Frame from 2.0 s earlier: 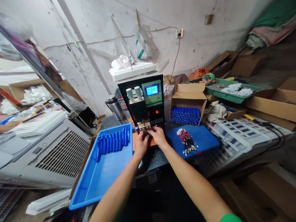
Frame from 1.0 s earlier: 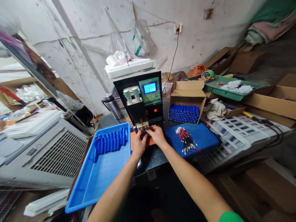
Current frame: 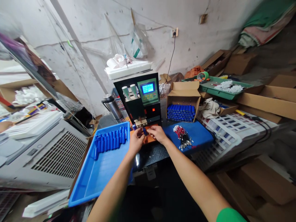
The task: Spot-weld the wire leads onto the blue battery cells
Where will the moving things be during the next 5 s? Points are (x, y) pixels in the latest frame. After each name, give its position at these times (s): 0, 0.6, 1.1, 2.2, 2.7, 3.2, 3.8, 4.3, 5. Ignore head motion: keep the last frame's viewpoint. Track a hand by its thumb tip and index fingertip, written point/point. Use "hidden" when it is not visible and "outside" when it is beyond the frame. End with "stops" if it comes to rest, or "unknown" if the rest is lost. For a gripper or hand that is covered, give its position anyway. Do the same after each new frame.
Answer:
thin wire lead with connector: (146, 128) (147, 135) (145, 136) (149, 129) (147, 128) hidden hidden (148, 126) hidden
left hand: (145, 134)/(145, 129) (149, 136)/(149, 139) (145, 135)/(144, 136) (148, 133)/(146, 131) (147, 131)/(147, 128) stops
right hand: (147, 130)/(151, 133) (149, 128)/(151, 131) (147, 132)/(149, 134) (151, 126)/(153, 130) (148, 126)/(151, 130) (145, 127)/(147, 129) (144, 126)/(146, 129) (150, 125)/(152, 128) (144, 126)/(146, 129)

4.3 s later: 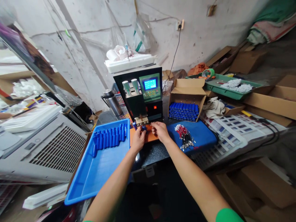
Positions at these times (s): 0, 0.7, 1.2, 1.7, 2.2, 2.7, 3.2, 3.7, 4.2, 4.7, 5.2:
blue battery cell: (143, 128) (144, 129) (143, 129) (143, 129) (143, 129) (143, 130) (148, 129) (168, 118) hidden hidden hidden
left hand: (146, 130)/(147, 126) (146, 130)/(147, 125) (146, 130)/(147, 126) (146, 130)/(147, 125) (146, 130)/(146, 125) (146, 130)/(148, 129) (148, 132)/(149, 129) (151, 131)/(151, 127) (154, 134)/(154, 135) stops
right hand: (151, 123)/(153, 127) (145, 124)/(147, 128) (145, 124)/(146, 127) (145, 125)/(146, 127) (145, 124)/(146, 127) (145, 124)/(147, 128) (147, 129)/(147, 132) (167, 120)/(166, 118) (198, 105)/(197, 103) (198, 107)/(197, 103) (199, 107)/(197, 101)

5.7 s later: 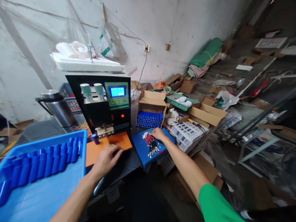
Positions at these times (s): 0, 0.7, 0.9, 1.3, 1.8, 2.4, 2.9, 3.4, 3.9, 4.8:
thin wire lead with connector: hidden hidden hidden hidden hidden hidden hidden hidden (152, 122) (118, 142)
left hand: (123, 150)/(122, 152) (122, 150)/(122, 152) (122, 150)/(122, 152) (123, 149)/(122, 152) (122, 150)/(122, 152) (122, 150)/(122, 152) (123, 150)/(123, 152) (123, 150)/(122, 152) (123, 150)/(123, 150) (115, 146)/(115, 149)

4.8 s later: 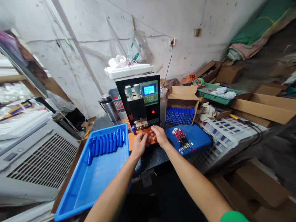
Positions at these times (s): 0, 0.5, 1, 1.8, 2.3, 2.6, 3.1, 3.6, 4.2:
blue battery cell: (134, 131) (135, 130) (136, 131) (144, 131) stops
left hand: (148, 133)/(149, 136) (137, 133)/(135, 139) (139, 131)/(137, 128) (148, 134)/(148, 132) stops
right hand: (151, 127)/(150, 129) (150, 131)/(151, 133) (149, 131)/(150, 133) (149, 128)/(150, 130) (145, 128)/(145, 131) (145, 128)/(145, 131) (144, 128)/(144, 130) (144, 128)/(145, 130) (147, 131)/(151, 135)

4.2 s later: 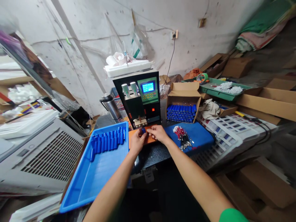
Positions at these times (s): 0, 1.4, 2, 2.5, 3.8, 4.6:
thin wire lead with connector: (146, 128) (145, 136) (149, 131) (149, 130) hidden hidden
left hand: (147, 132)/(147, 131) (143, 135)/(143, 137) (147, 137)/(147, 131) stops
right hand: (146, 129)/(150, 134) (148, 131)/(150, 133) (150, 128)/(152, 130) (150, 128)/(151, 130) (145, 127)/(145, 130) (145, 127)/(146, 131)

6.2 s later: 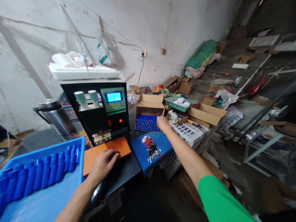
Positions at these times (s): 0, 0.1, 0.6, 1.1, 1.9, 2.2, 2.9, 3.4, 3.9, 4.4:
thin wire lead with connector: hidden hidden hidden hidden hidden (157, 126) (120, 147) (114, 151) (116, 155) (117, 159)
left hand: (119, 153)/(119, 153) (119, 153)/(119, 153) (119, 154)/(120, 154) (119, 154)/(120, 154) (119, 155)/(120, 154) (119, 155)/(120, 154) (118, 157)/(119, 153) (112, 153)/(114, 154) (112, 158)/(112, 161) (72, 200)/(74, 200)
right hand: (159, 120)/(158, 118) (159, 121)/(158, 118) (156, 125)/(155, 123) (148, 136)/(150, 135) (150, 133)/(153, 136) (155, 121)/(157, 124) (121, 137)/(123, 142) (115, 146)/(116, 149) (114, 152)/(117, 153) (114, 155)/(118, 157)

